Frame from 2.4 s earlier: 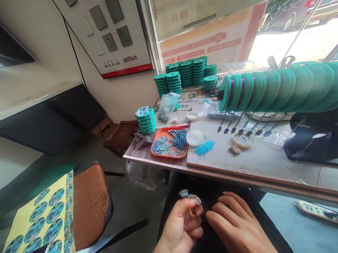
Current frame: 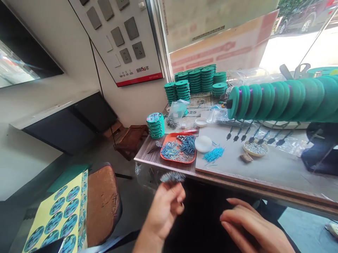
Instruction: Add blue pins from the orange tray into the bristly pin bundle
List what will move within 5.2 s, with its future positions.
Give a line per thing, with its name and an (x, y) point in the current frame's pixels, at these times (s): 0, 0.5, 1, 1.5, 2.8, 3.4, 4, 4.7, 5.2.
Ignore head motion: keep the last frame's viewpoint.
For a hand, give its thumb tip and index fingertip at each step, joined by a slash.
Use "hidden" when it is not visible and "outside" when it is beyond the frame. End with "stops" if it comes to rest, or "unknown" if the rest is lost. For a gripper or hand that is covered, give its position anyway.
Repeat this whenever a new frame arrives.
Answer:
light blue bristly pin bundle: (166, 179) (183, 204) (185, 212) (186, 214) (188, 217) (193, 216) (190, 215) (191, 223) (187, 205)
dark gray bristly pin bundle: (177, 177) (196, 201) (197, 207) (198, 208) (199, 211) (204, 211) (202, 210) (202, 215) (198, 202)
left hand: (182, 182)/(177, 185) (206, 203)/(198, 218) (202, 210)/(190, 203) (202, 210)/(187, 204) (207, 211)/(195, 202) (207, 217)/(193, 202) (210, 213)/(195, 206) (207, 220)/(190, 207) (210, 210)/(203, 214)
right hand: (232, 221)/(227, 224) (232, 224)/(226, 224) (228, 224)/(223, 225) (228, 225)/(223, 225) (228, 215)/(223, 215) (229, 213)/(225, 215) (227, 215)/(225, 218) unknown

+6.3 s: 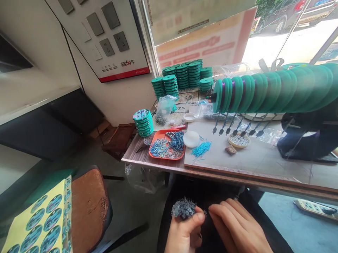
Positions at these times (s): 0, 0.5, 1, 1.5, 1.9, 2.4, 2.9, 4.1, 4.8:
light blue bristly pin bundle: (177, 209) (166, 207) (164, 208) (126, 144) (129, 143) (191, 206) (190, 205) (191, 209) (182, 203)
dark gray bristly pin bundle: (186, 208) (181, 194) (180, 191) (135, 139) (140, 142) stops
left hand: (206, 212)/(199, 213) (190, 198)/(184, 210) (177, 192)/(173, 204) (136, 145)/(133, 146) (137, 148)/(133, 144) (200, 210)/(199, 216) (197, 206)/(196, 213) (198, 209)/(196, 219) (190, 203)/(193, 218)
right hand: (215, 214)/(211, 215) (213, 218)/(215, 228) (210, 214)/(212, 226) (211, 213)/(209, 219) unknown

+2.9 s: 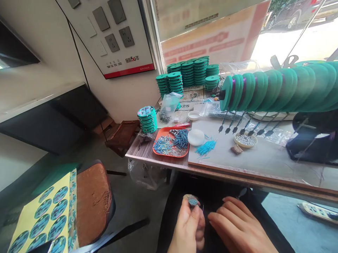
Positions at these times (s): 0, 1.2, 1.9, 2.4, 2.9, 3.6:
light blue bristly pin bundle: (193, 202) (194, 205) (185, 199) (168, 193) (176, 194) (180, 194)
left hand: (200, 202)/(199, 209) (201, 206)/(199, 215) (194, 199)/(196, 214) (182, 193)/(185, 202) (184, 194)/(190, 201) (188, 199)/(185, 201)
right hand: (222, 217)/(212, 224) (221, 211)/(217, 216) (222, 223)/(228, 243) (225, 222)/(233, 244) (209, 223)/(213, 226) (230, 221)/(224, 213)

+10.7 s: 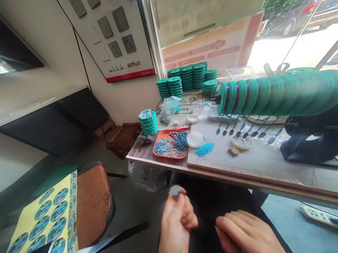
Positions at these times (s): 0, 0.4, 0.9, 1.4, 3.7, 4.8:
light blue bristly pin bundle: (175, 190) (185, 199) (188, 202) (193, 206) (164, 154) (176, 199)
left hand: (182, 194)/(183, 198) (194, 199)/(189, 209) (196, 203)/(193, 209) (199, 208)/(196, 207) (175, 157)/(171, 159) (197, 204)/(188, 198)
right hand: (221, 223)/(222, 236) (216, 220)/(213, 226) (217, 218)/(214, 222) (213, 214)/(215, 219) unknown

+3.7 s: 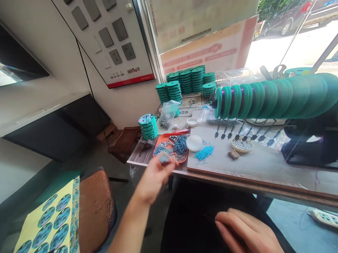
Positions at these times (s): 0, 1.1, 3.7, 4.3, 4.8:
light blue bristly pin bundle: (164, 159) (177, 204) (184, 200) (189, 207) (192, 212)
left hand: (175, 161)/(172, 163) (198, 210)/(189, 202) (197, 202)/(194, 197) (196, 207)/(194, 218) (195, 214)/(191, 210)

